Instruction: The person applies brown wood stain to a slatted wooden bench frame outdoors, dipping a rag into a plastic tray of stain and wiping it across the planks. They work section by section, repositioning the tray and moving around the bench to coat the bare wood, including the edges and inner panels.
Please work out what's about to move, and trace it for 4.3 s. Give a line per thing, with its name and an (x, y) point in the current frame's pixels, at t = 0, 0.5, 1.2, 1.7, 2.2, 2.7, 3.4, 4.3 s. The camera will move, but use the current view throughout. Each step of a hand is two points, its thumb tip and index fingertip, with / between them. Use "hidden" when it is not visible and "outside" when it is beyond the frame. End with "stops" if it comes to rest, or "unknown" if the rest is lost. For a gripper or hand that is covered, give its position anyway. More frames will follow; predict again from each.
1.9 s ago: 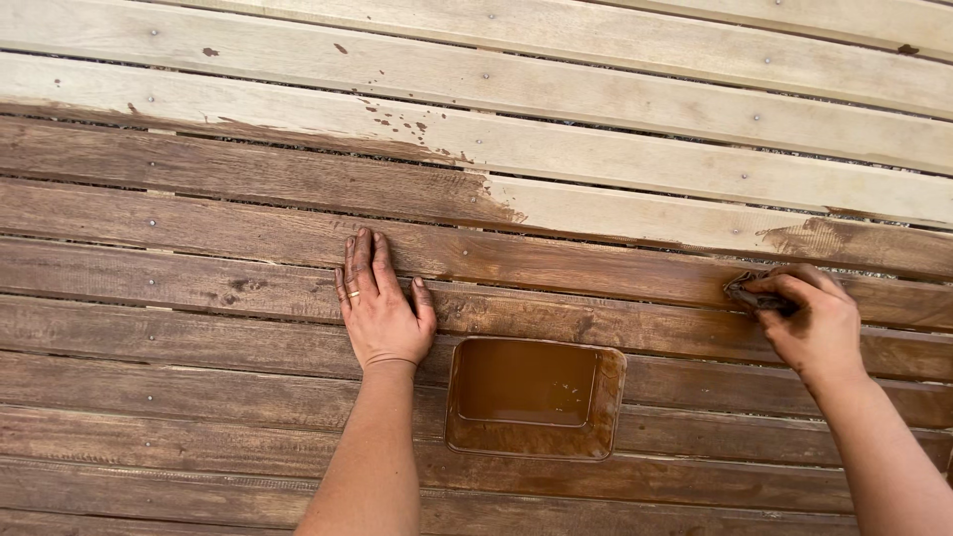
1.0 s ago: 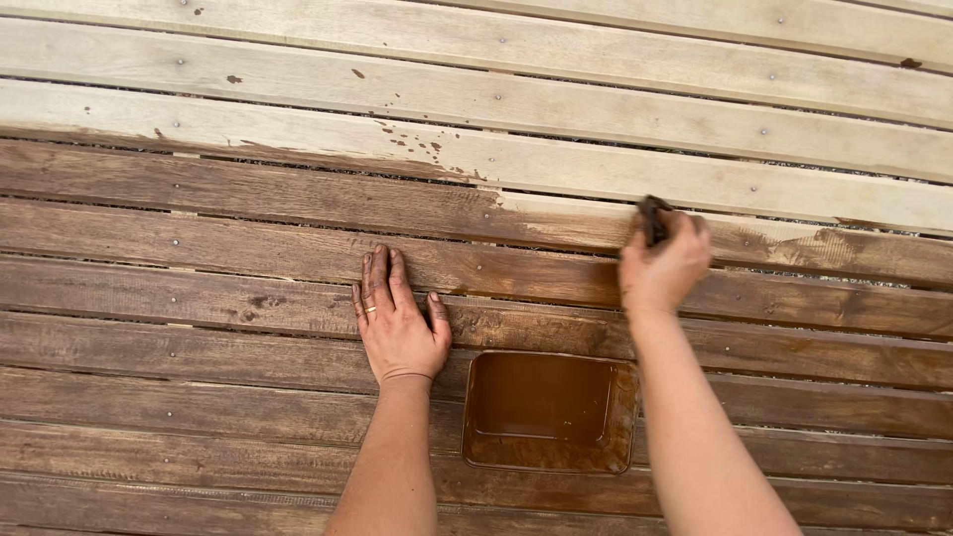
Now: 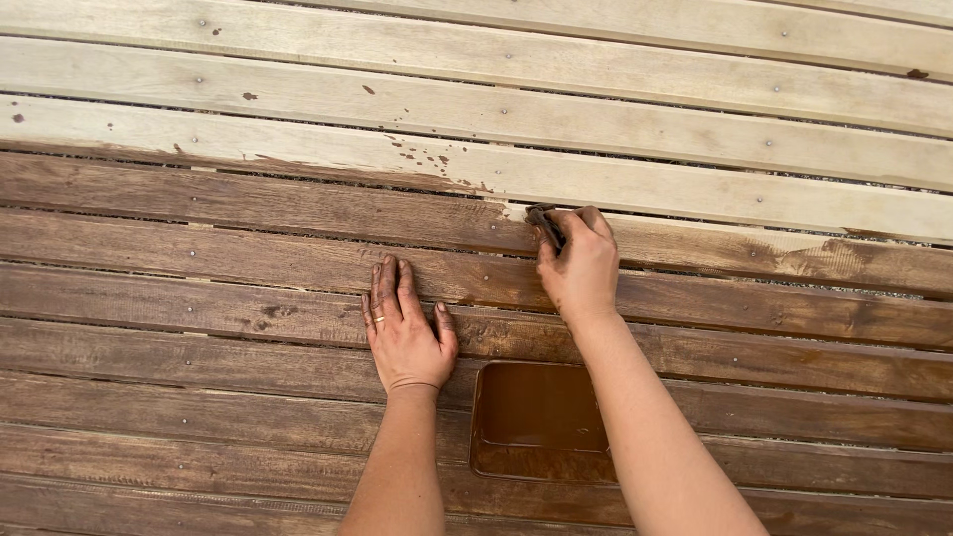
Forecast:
dark stain-soaked rag: (546, 226) (475, 222) (420, 194) (794, 244) (798, 270) (826, 251) (530, 430) (632, 226)
right hand: (557, 248)/(566, 229) (482, 242)/(486, 216) (451, 216)/(443, 197) (782, 251)/(794, 236) (805, 278)/(816, 264) (832, 265)/(838, 235) (545, 447)/(531, 407) (653, 250)/(648, 218)

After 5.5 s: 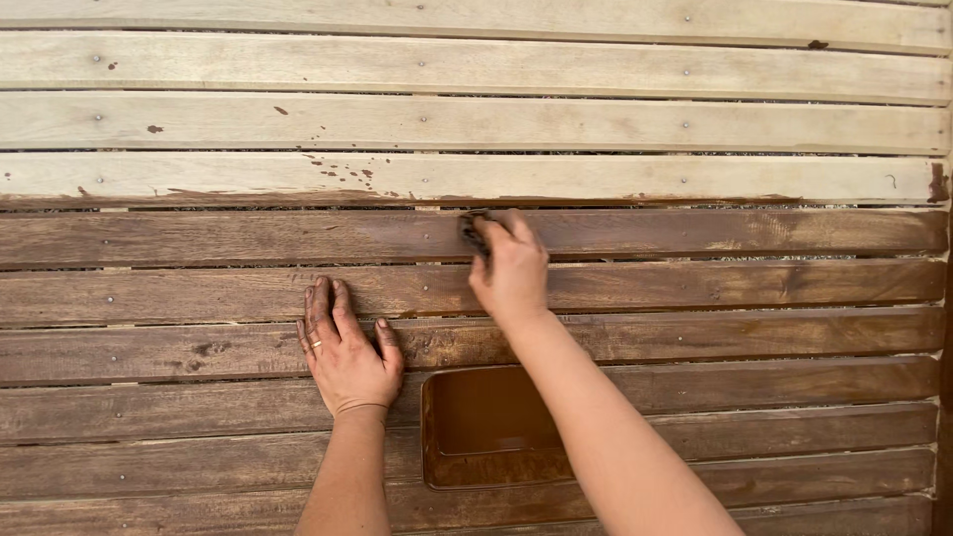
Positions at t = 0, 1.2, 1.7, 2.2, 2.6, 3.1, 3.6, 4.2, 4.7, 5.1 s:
rectangular plastic stain tray: (499, 427) (593, 403) (624, 401) (736, 372) (793, 363) (761, 372) stops
dark stain-soaked rag: (475, 231) (837, 262) (795, 289) (779, 227) (763, 336) (755, 259) (728, 232) (687, 209) (727, 214) (805, 248)
left hand: (380, 320)/(336, 279) (471, 397)/(458, 379) (503, 401)/(491, 381) (606, 371)/(595, 353) (679, 352)/(649, 331) (610, 339)/(595, 300) (609, 346)/(594, 305) (610, 344)/(594, 303) (616, 344)/(598, 303) (619, 343)/(599, 302)
right hand: (485, 256)/(483, 225) (824, 279)/(834, 256) (807, 307)/(805, 273) (779, 241)/(787, 217) (778, 364)/(773, 327) (781, 273)/(784, 241) (753, 253)/(739, 226) (707, 226)/(709, 203) (737, 222)/(725, 201) (814, 259)/(800, 232)

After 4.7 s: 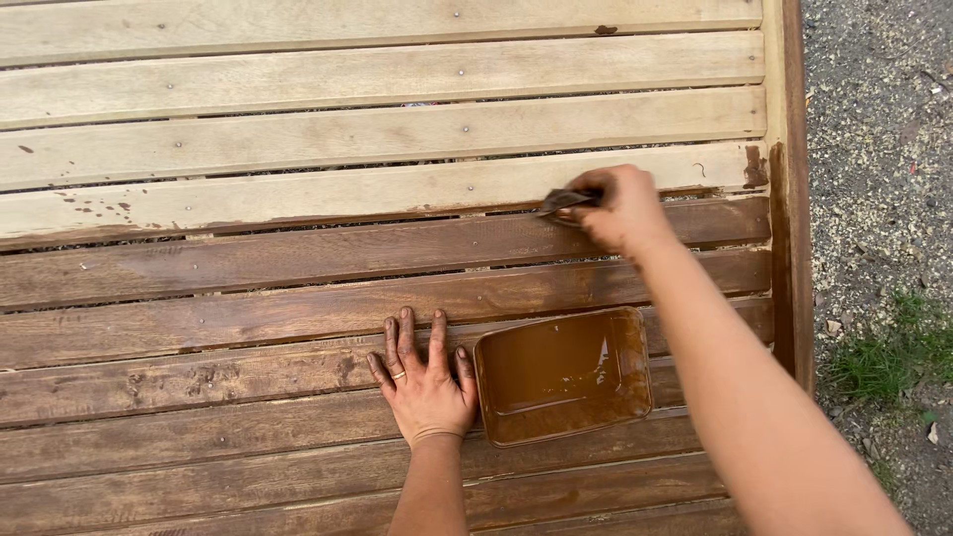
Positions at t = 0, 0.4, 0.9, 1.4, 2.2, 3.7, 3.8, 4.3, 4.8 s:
dark stain-soaked rag: (566, 204) (641, 235) (587, 244) (614, 215) (610, 250) (752, 230) (754, 248) (754, 262) (763, 259)
right hand: (576, 212)/(563, 191) (650, 246)/(634, 219) (606, 257)/(583, 233) (619, 225)/(612, 200) (641, 269)/(636, 237) (758, 255)/(776, 231) (753, 271)/(777, 243) (759, 285)/(776, 249) (785, 275)/(773, 244)

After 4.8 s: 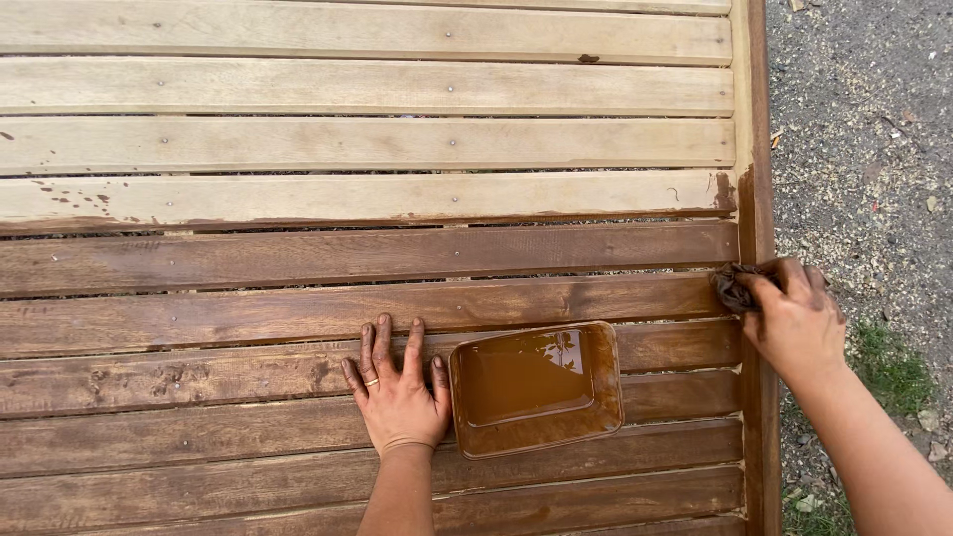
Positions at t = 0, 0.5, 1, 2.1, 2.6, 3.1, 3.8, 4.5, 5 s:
rectangular plastic stain tray: (536, 389) (536, 389) (536, 389) (535, 399) (500, 430) (460, 504) (433, 505) stops
dark stain-soaked rag: (736, 287) (734, 322) (731, 320) (516, 484) (602, 491) (581, 438) (705, 439) (689, 506) outside
left hand: (435, 358)/(416, 316) (429, 364)/(411, 322) (430, 363)/(410, 322) (449, 401)/(419, 381) (425, 448)/(406, 445) (384, 515)/(366, 514) (349, 504)/(338, 486) (349, 496)/(340, 467) (345, 501)/(344, 475)
right hand: (756, 303)/(745, 273) (751, 352)/(745, 318) (748, 348)/(742, 306) (524, 503)/(537, 479) (585, 495)/(615, 476) (570, 470)/(584, 437) (695, 469)/(707, 440) (679, 535)/(689, 512) outside

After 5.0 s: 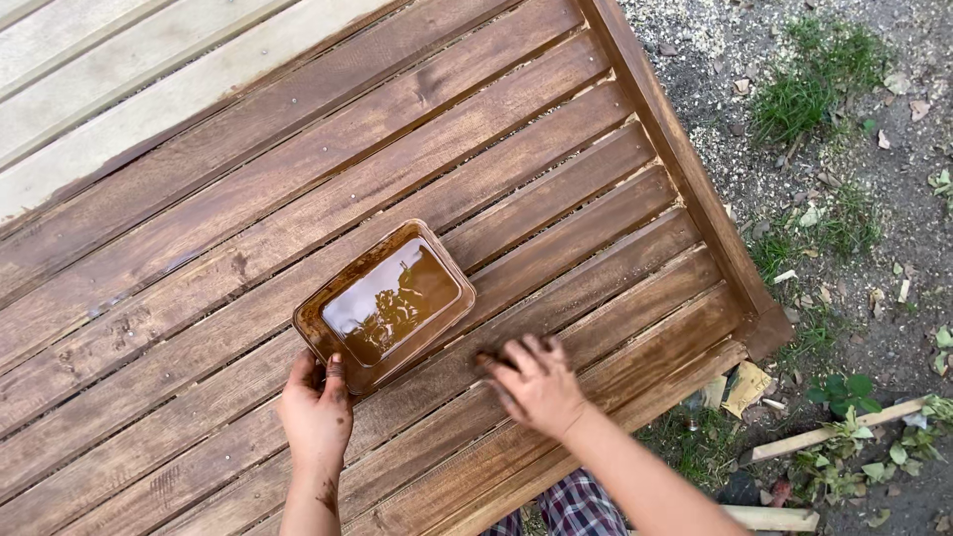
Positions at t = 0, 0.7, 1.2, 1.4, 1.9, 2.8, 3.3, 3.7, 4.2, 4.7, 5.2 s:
rectangular plastic stain tray: (384, 307) (393, 314) (460, 295) (510, 282) outside outside outside outside outside outside outside
dark stain-soaked rag: (490, 363) (481, 401) (594, 336) (671, 298) hidden hidden hidden hidden hidden hidden hidden
left hand: (337, 360)/(330, 347) (349, 374)/(346, 359) (421, 371)/(416, 358) (458, 380)/(448, 366) outside/(902, 408) unknown
right hand: (503, 384)/(492, 364) (494, 434)/(480, 413) (592, 351)/(588, 323) (664, 314)/(661, 293) unknown

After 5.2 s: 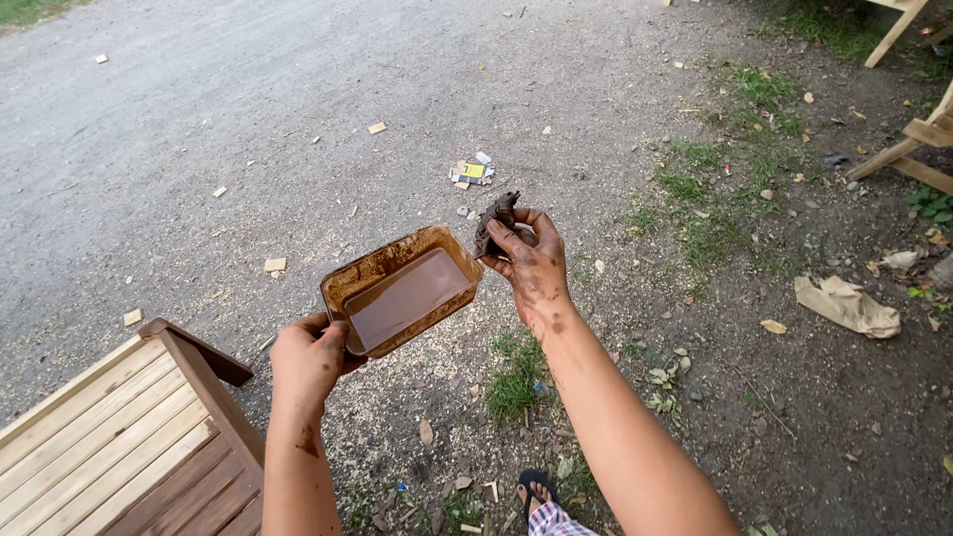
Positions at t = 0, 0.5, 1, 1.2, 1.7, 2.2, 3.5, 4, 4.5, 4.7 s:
rectangular plastic stain tray: (401, 292) (417, 208) (346, 141) (309, 126) (206, 100) outside outside outside outside outside
dark stain-soaked rag: (496, 223) (496, 136) (399, 77) (352, 71) (196, 27) outside outside outside outside outside
left hand: (342, 327)/(348, 326) (369, 233)/(376, 237) (298, 159)/(305, 165) (268, 148)/(273, 153) (164, 129)/(163, 133) outside outside outside outside outside
right hand: (493, 228)/(506, 220) (492, 135)/(500, 133) (393, 74)/(404, 68) (345, 66)/(351, 56) (194, 25)/(187, 18) outside outside outside outside unknown

